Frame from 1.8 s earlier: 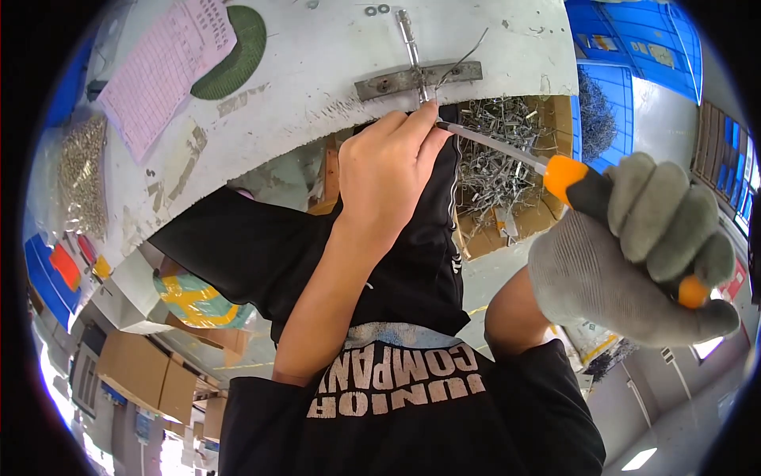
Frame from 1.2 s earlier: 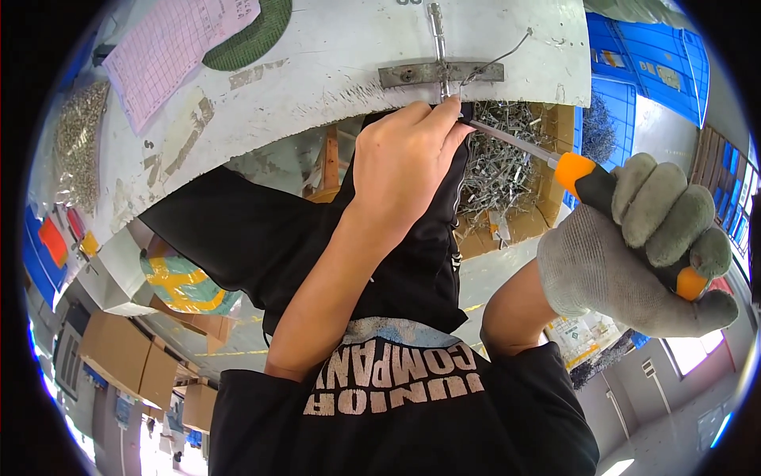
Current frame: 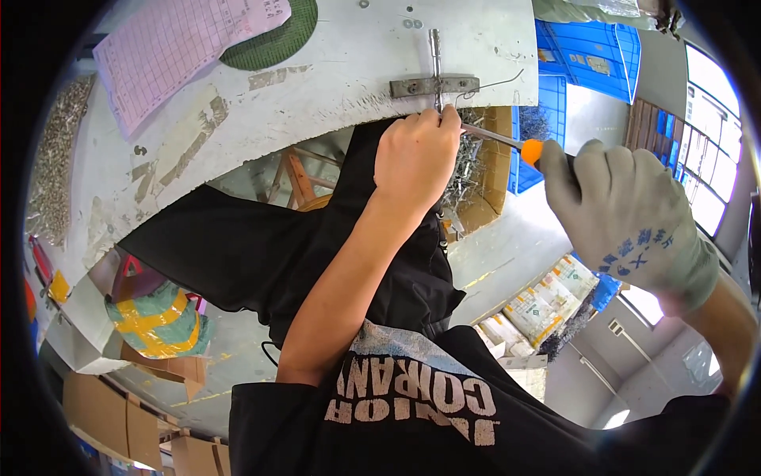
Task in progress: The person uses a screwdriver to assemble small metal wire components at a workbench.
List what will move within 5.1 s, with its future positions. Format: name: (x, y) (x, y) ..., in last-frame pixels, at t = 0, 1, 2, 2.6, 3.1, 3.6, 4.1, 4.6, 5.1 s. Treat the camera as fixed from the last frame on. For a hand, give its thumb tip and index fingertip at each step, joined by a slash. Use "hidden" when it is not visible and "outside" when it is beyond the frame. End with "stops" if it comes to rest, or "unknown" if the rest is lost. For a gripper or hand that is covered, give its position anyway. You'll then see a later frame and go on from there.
orange and black screwdriver: (533, 151) (542, 159) (533, 160) (539, 152) (542, 147) (540, 159) (531, 161) (590, 174) (532, 156)
metal handle with bent wire spring: (459, 119) (468, 122) (463, 112) (463, 111) (468, 113) (469, 116) (458, 112) (453, 113) (482, 104)
left hand: (458, 133)/(451, 115) (453, 135)/(454, 116) (451, 135)/(451, 120) (452, 132)/(450, 118) (454, 134)/(451, 118) (455, 136)/(452, 117) (452, 134)/(448, 121) (465, 121)/(449, 106) (489, 120)/(486, 78)
right hand: (584, 178)/(563, 150) (577, 184)/(573, 165) (614, 188)/(582, 154) (605, 179)/(586, 139) (589, 177)/(570, 132) (578, 198)/(564, 153) (568, 195)/(563, 156) (613, 218)/(619, 180) (504, 180)/(499, 160)

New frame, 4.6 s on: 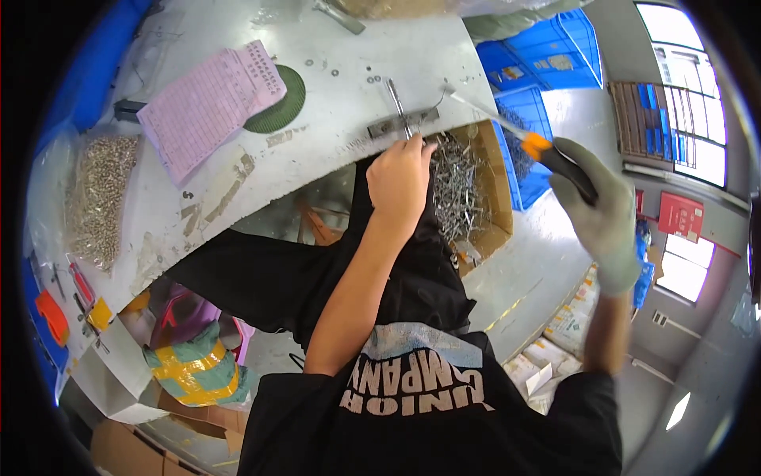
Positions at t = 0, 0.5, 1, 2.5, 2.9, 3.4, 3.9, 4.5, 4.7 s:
orange and black screwdriver: (535, 146) (487, 152) (517, 106) (524, 199) (512, 199) (534, 191) (523, 165) (515, 163) (513, 163)
metal handle with bent wire spring: (427, 142) (421, 120) (388, 119) (421, 152) (425, 149) (430, 154) (428, 143) stops
left hand: (437, 146)/(422, 137) (430, 130)/(418, 103) (398, 130)/(375, 92) (427, 159)/(417, 144) (426, 157)/(420, 147) (420, 161)/(423, 145) (424, 158)/(420, 143) stops
right hand: (566, 172)/(564, 142) (469, 177)/(462, 163) (480, 129)/(462, 98) (525, 202)/(513, 189) (516, 204)/(516, 186) (541, 204)/(544, 179) (530, 184)/(534, 160) (517, 176)/(523, 156) (520, 178)/(525, 155)

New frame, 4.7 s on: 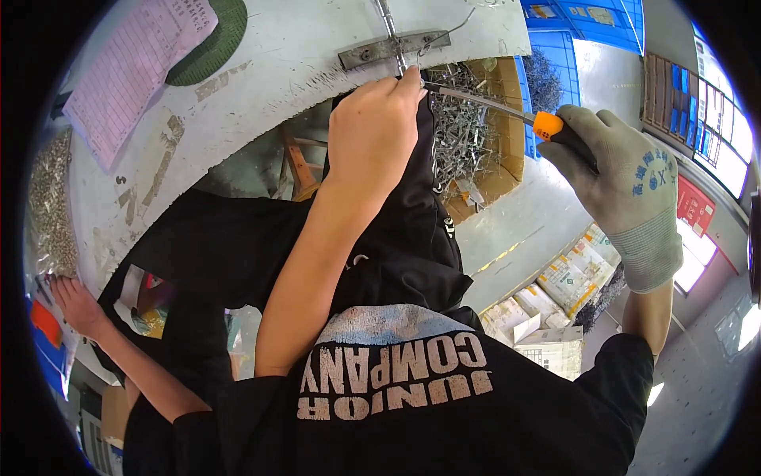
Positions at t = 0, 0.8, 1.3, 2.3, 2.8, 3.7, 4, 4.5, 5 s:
orange and black screwdriver: (547, 125) (541, 119) (540, 107) (545, 108) (543, 106) (518, 119) (518, 101) (514, 103) (526, 75)
left hand: (423, 94)/(417, 74) (422, 91)/(416, 75) (425, 89)/(417, 80) (426, 90)/(417, 84) (421, 91)/(413, 87) (427, 99)/(420, 83) (426, 95)/(419, 99) (425, 100)/(419, 99) (425, 96)/(413, 96)
right hand: (553, 149)/(565, 119) (553, 149)/(564, 114) (551, 135)/(560, 95) (567, 136)/(568, 90) (566, 134)/(567, 88) (576, 153)/(516, 113) (582, 146)/(533, 95) (548, 143)/(518, 102) (578, 102)/(546, 52)

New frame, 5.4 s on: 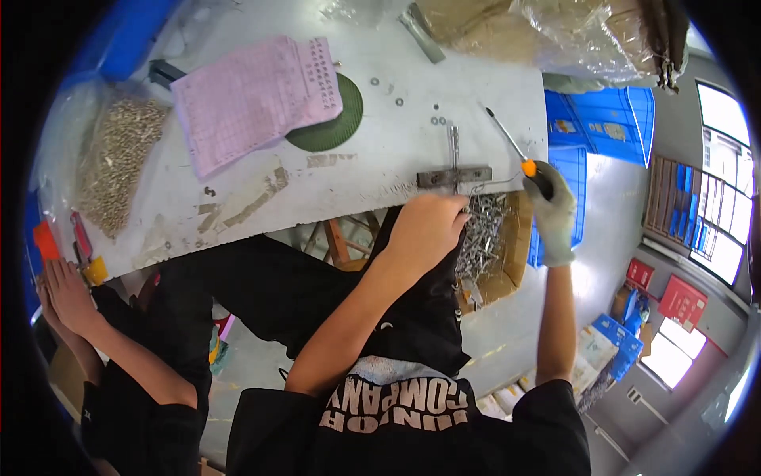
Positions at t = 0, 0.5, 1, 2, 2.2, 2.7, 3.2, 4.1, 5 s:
orange and black screwdriver: (529, 168) (505, 118) (475, 134) stops
metal handle with bent wire spring: (467, 205) (473, 158) (395, 159) (234, 217) (219, 241) (240, 182) (241, 202) (257, 191) (267, 189)
left hand: (471, 218)/(465, 202) (482, 177)/(479, 143) (408, 177)/(392, 139) (186, 197)/(206, 151) (173, 214)/(200, 157) (227, 156)/(245, 137) (226, 167)/(240, 140) (265, 179)/(256, 173) (291, 175)/(273, 172)
right hand: (534, 183)/(539, 165) (498, 123)/(506, 103) (546, 125)/(553, 120) (546, 116)/(547, 120) unknown

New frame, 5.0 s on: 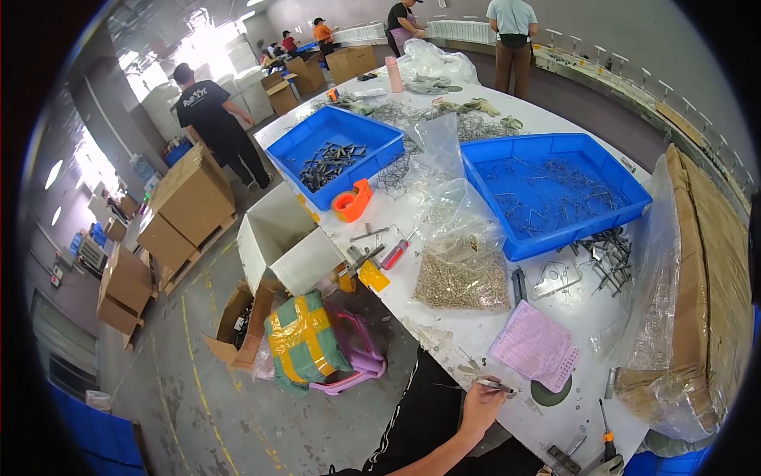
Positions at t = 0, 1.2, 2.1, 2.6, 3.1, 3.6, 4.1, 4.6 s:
metal handle with bent wire spring: (490, 384) (500, 387) (524, 394) (526, 393) (529, 394) (515, 394) (524, 390) hidden
left hand: (507, 392)/(501, 382) (516, 386)/(521, 374) (546, 395)/(543, 393) (546, 399)/(546, 391) (551, 398)/(560, 394) (544, 389)/(557, 387) (549, 385)/(560, 392) (550, 385)/(560, 390)
right hand: (616, 448)/(620, 455) (616, 448)/(620, 453) (599, 436)/(606, 435) (611, 451)/(618, 450) (609, 450)/(616, 446) (613, 450)/(620, 445) (616, 403)/(625, 397) (595, 298)/(604, 290)

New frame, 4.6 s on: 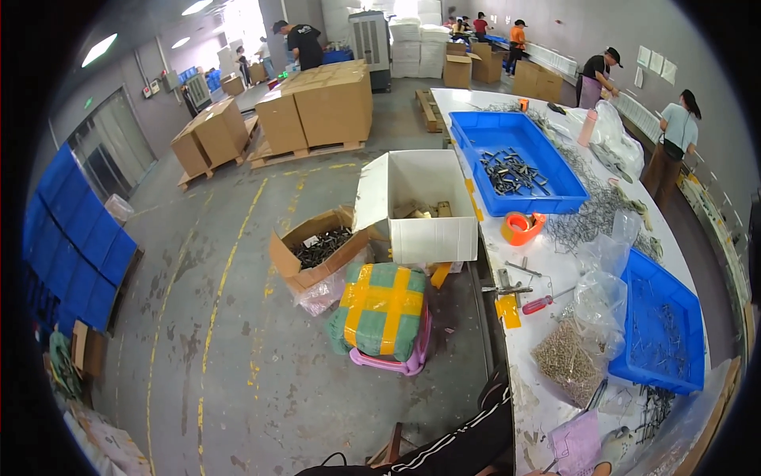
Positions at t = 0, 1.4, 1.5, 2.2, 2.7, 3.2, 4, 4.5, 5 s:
metal handle with bent wire spring: hidden (544, 452) (543, 453) (539, 451) (530, 454) (533, 445) (530, 442) (529, 435) (531, 426)
thin metal rod: hidden hidden hidden hidden hidden (636, 419) (628, 439) (621, 444) (589, 442)
left hand: outside (547, 467)/(559, 461) (547, 467)/(558, 461) (546, 463)/(553, 460) (538, 467)/(544, 465) (539, 464)/(544, 464) (535, 459)/(538, 458) (535, 450)/(539, 450) (539, 426)/(544, 431)
right hand: (622, 431)/(630, 429) (629, 420)/(639, 415) (627, 423)/(637, 418) (630, 424)/(637, 420) (629, 425)/(639, 422) (631, 429)/(628, 435) (636, 431)/(627, 436) (615, 445)/(612, 442) (579, 457)/(583, 457)

